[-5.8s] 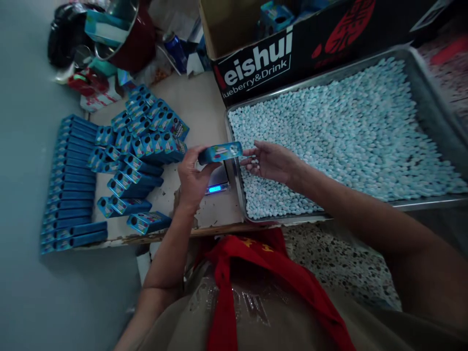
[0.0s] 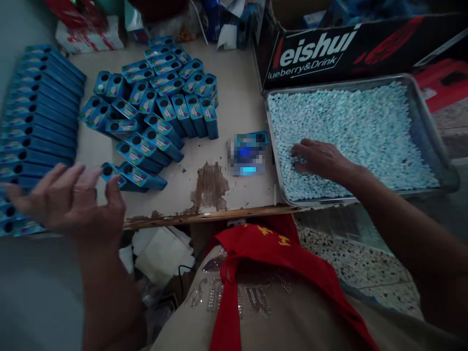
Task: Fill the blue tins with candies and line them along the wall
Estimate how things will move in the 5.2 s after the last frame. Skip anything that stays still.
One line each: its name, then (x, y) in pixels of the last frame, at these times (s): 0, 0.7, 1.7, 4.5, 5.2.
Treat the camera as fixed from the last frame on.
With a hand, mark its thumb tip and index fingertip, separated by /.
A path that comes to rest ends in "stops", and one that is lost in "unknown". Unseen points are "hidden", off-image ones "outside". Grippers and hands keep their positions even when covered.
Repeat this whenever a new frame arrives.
blue candy tin: (113, 175) (113, 175) (113, 175) hidden (247, 142)
left hand: (131, 188)/(121, 169) (222, 160)/(218, 144) (236, 141)/(231, 141) unknown
right hand: (297, 166)/(293, 161) (268, 134)/(264, 136) (272, 119)/(283, 115) (291, 146)/(292, 147) (301, 152)/(299, 149)

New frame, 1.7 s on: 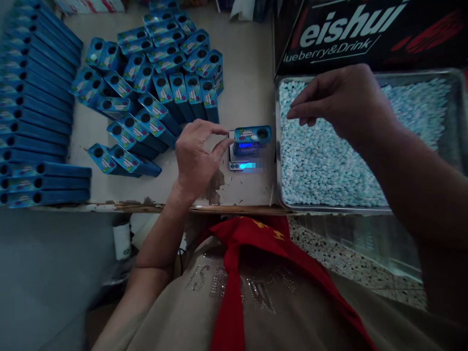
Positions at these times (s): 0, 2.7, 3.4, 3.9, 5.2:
blue candy tin: (105, 160) hidden (246, 137) (246, 137) (313, 110)
right hand: (278, 114)/(291, 111) (295, 146)/(296, 148) (306, 153)/(305, 149) (305, 138)/(318, 144) (310, 103)/(304, 113)

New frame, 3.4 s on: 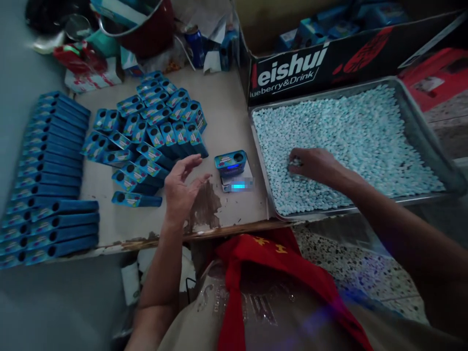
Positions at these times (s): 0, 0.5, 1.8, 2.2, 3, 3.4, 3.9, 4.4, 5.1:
blue candy tin: (231, 164) (231, 164) (283, 133) (286, 128) (237, 163) (239, 166) (239, 166) (239, 166) (17, 154)
left hand: (212, 172)/(200, 155) (202, 179)/(191, 163) (274, 129)/(287, 127) (274, 134)/(281, 133) (238, 167)/(222, 158) (194, 185)/(180, 176) (202, 184)/(179, 169) (230, 176)/(217, 154) (50, 160)/outside
right hand: (293, 164)/(291, 161) (284, 155)/(297, 157) (283, 124)/(278, 134) unknown

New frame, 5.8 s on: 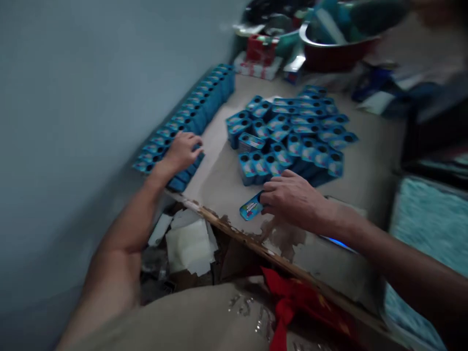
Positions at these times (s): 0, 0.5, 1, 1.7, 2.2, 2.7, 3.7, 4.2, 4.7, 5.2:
blue candy tin: (192, 156) (198, 138) stops
blue candy tin: (253, 207) (365, 210) (378, 213) (378, 213) (378, 213) (378, 213) (378, 213) outside outside outside
right hand: (264, 205)/(268, 208) (373, 217)/(372, 216) (412, 241)/(410, 232) (432, 242)/(443, 250) (453, 225)/(464, 230) outside (440, 226)/(445, 228) (464, 200)/(445, 206) unknown

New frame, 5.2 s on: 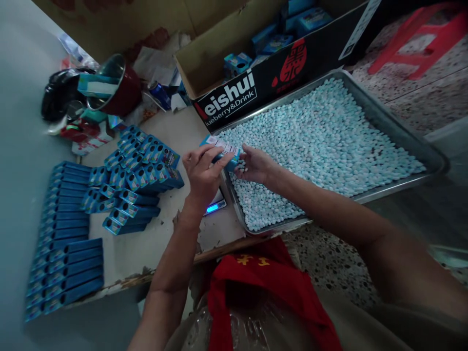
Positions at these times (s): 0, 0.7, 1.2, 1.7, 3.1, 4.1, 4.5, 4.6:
blue candy tin: (223, 152) (196, 195) (199, 196) (199, 196) (197, 179) (205, 196) stops
left hand: (221, 161)/(229, 159) (203, 201)/(185, 191) (169, 227)/(159, 223) (166, 227)/(155, 223) (205, 183)/(195, 176) (161, 227)/(140, 223) (166, 227)/(149, 224) (166, 228)/(151, 223)
right hand: (240, 144)/(235, 152) (235, 153)/(235, 154) (257, 150)/(253, 153) (224, 170)/(215, 175) (224, 167)/(226, 170) (239, 169)/(233, 170) (235, 164)/(230, 170) (230, 168)/(231, 169)

